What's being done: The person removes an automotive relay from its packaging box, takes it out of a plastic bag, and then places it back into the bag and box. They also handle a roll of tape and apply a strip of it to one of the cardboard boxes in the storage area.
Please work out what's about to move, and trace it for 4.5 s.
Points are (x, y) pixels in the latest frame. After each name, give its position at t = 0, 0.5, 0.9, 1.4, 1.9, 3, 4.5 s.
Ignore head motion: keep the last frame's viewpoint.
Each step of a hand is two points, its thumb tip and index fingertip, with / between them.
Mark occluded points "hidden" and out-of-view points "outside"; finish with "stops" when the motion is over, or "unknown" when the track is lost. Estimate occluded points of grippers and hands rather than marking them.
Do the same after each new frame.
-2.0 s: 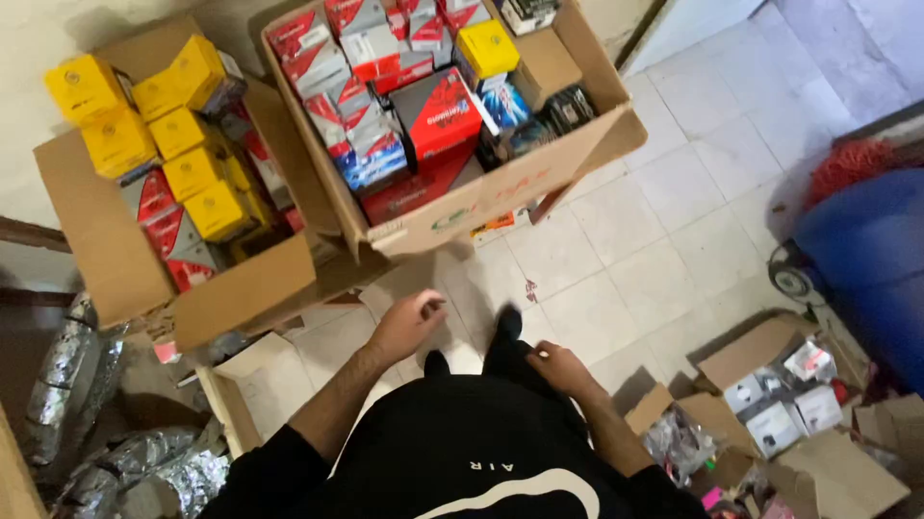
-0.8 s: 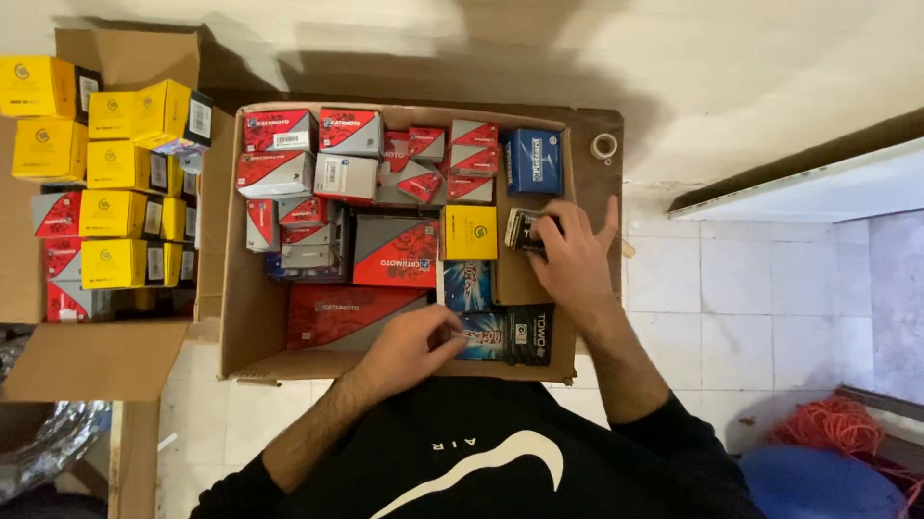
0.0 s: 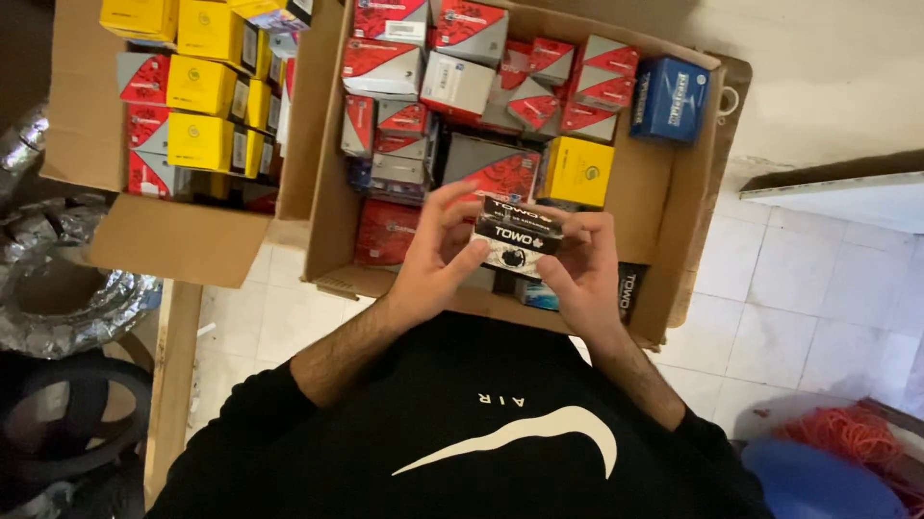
small black TOWO relay box: (517, 238) (409, 225) (376, 255) (420, 257) (504, 260) (502, 233) (469, 235)
small clear plastic bag: hidden hidden hidden hidden hidden (493, 243) (514, 248)
left hand: (488, 247)/(478, 186) (398, 250)/(400, 202) (383, 265)/(396, 226) (422, 287)/(444, 235) (497, 286)/(508, 234) (465, 267)/(475, 237) (448, 272)/(445, 240)
right hand: (536, 259)/(564, 236) (441, 252)/(459, 225) (396, 268)/(425, 226) (429, 259)/(448, 242) (488, 261)/(513, 237) (502, 242)/(548, 212) (546, 218)/(522, 211)

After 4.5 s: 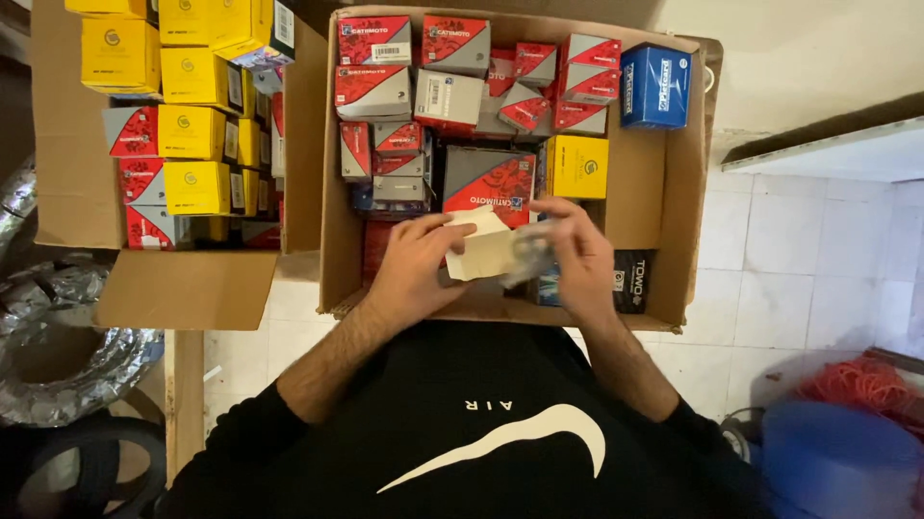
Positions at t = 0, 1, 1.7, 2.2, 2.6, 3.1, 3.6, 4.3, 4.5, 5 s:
small black TOWO relay box: (481, 245) (485, 183) stops
small clear plastic bag: (530, 252) (501, 252) (497, 242) (496, 247) (522, 243) (562, 286) (522, 306) (519, 303) (518, 307) (518, 313)
black relay with brass terminals: (528, 254) (508, 259) (511, 247) (506, 253) (500, 252) (466, 255) stops
left hand: (463, 284)/(457, 254) (496, 260)/(483, 253) (462, 225)/(457, 236) (503, 269)/(490, 232) (477, 252)/(480, 243) (444, 228)/(470, 229) (470, 250)/(469, 235) (463, 245)/(468, 234) stops
right hand: (558, 219)/(532, 214) (519, 237)/(520, 252) (518, 236)/(533, 242) (520, 246)/(540, 254) (548, 233)/(562, 214) (518, 254)/(529, 234) (492, 251)/(488, 263) (488, 268)/(490, 245) (492, 263)/(492, 249) (484, 271)/(489, 253)

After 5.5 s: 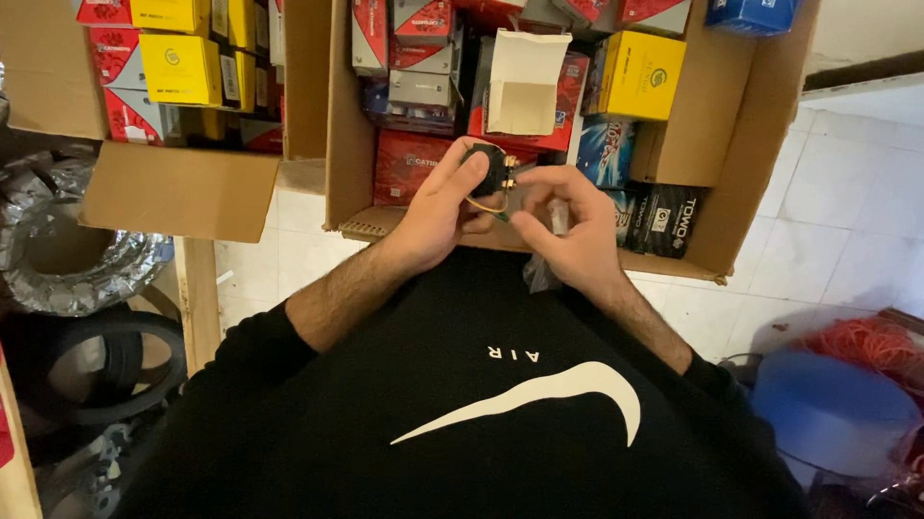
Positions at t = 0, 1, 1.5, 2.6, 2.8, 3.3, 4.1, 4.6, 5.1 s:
small clear plastic bag: (546, 257) (548, 257) (559, 246) (559, 258) (555, 259) (557, 255) hidden hidden (590, 223)
black relay with brass terminals: (488, 170) (502, 183) (502, 184) (503, 195) (511, 194) (518, 191) (520, 207) (511, 188) (519, 207)
left hand: (483, 155)/(501, 158) (504, 185)/(509, 167) (503, 187)/(508, 169) (501, 194)/(515, 178) (514, 216)/(511, 166) (520, 218)/(510, 142) (516, 226)/(540, 176) (517, 212)/(522, 165) (514, 231)/(529, 178)
right hand: (512, 210)/(519, 185) (535, 176)/(523, 195) (527, 189)/(536, 165) (539, 200)/(532, 188) (524, 208)/(536, 168) (510, 225)/(543, 156) (542, 203)/(539, 194) (523, 217)/(529, 213) (533, 201)/(534, 189)

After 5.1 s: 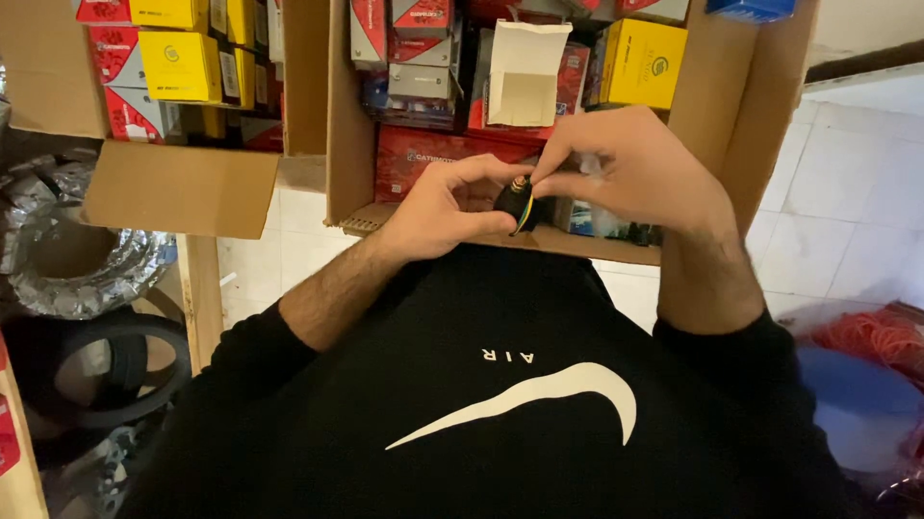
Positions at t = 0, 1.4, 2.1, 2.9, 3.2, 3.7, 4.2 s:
small clear plastic bag: (592, 216) (525, 196) (461, 140) (483, 153) (502, 176) (499, 174) (488, 211)
black relay with brass terminals: (520, 202) (557, 127) (510, 206) (505, 189) (513, 185) (507, 182) (492, 218)
left hand: (515, 225)/(530, 172) (516, 194)/(510, 185) (484, 167)/(487, 165) (481, 171)/(480, 177) (495, 185)/(493, 180) (493, 212)/(501, 113) (484, 144)/(516, 161)
right hand: (534, 195)/(535, 183) (576, 123)/(547, 108) (489, 233)/(492, 166) (491, 205)/(537, 152) (527, 162)/(530, 158) (497, 203)/(493, 202) (459, 244)/(456, 169)

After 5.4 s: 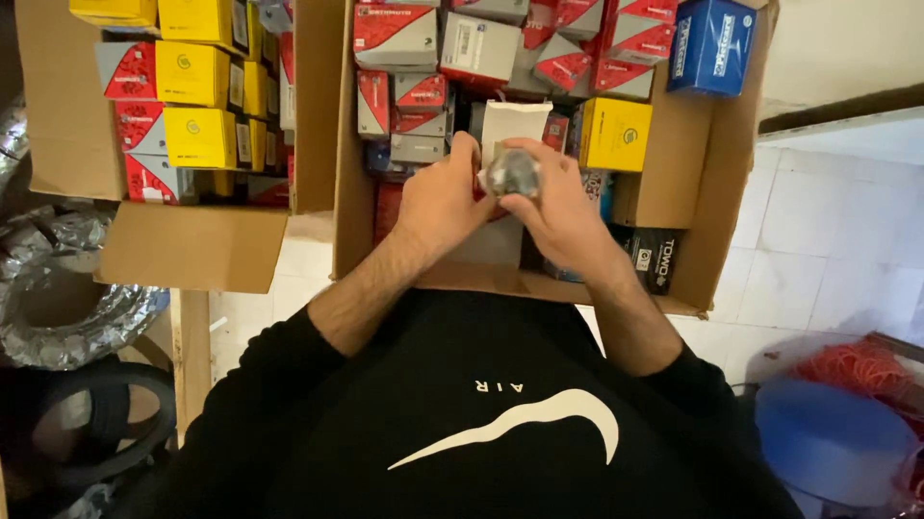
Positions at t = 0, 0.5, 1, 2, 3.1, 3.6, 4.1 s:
small black TOWO relay box: (511, 141) (518, 151) (474, 200) (360, 328) outside outside outside
small clear plastic bag: (511, 174) (507, 175) (488, 220) hidden hidden hidden hidden
black relay with brass terminals: (514, 174) (507, 175) (487, 220) hidden hidden hidden hidden
left hand: (495, 193)/(476, 167) (487, 180)/(480, 181) (437, 201)/(464, 171) (406, 327)/(374, 267) outside outside outside
right hand: (495, 194)/(507, 137) (507, 195)/(507, 156) (492, 241)/(478, 230) (403, 316)/(394, 304) outside outside outside

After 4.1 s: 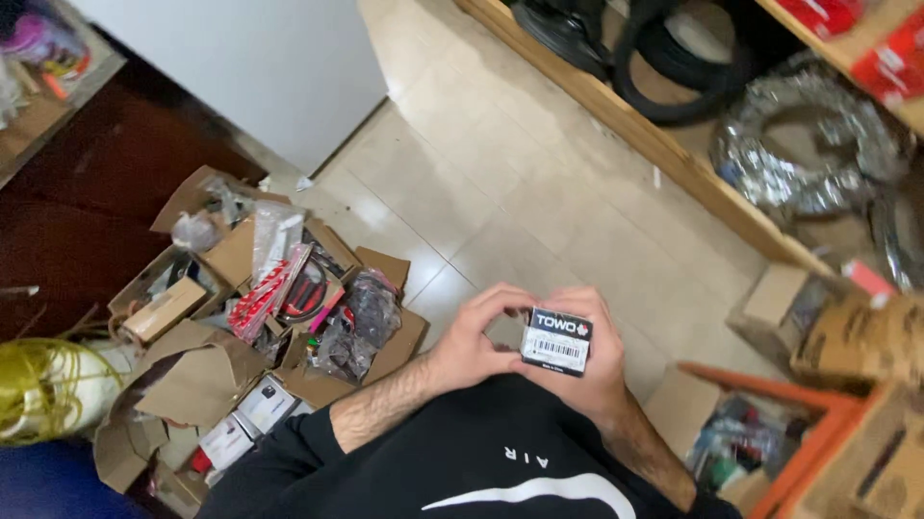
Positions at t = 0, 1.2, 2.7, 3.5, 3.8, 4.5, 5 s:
small black TOWO relay box: (557, 340) outside outside outside outside hidden hidden
left hand: (530, 373)/(538, 304) (745, 33)/(735, 9) outside outside (653, 54)/(632, 55) (667, 258)/(663, 255) (686, 439)/(678, 430)
right hand: (510, 359)/(551, 309) (735, 40)/(739, 10) outside outside (605, 195)/(593, 215) (525, 332)/(509, 335) (496, 360)/(487, 363)

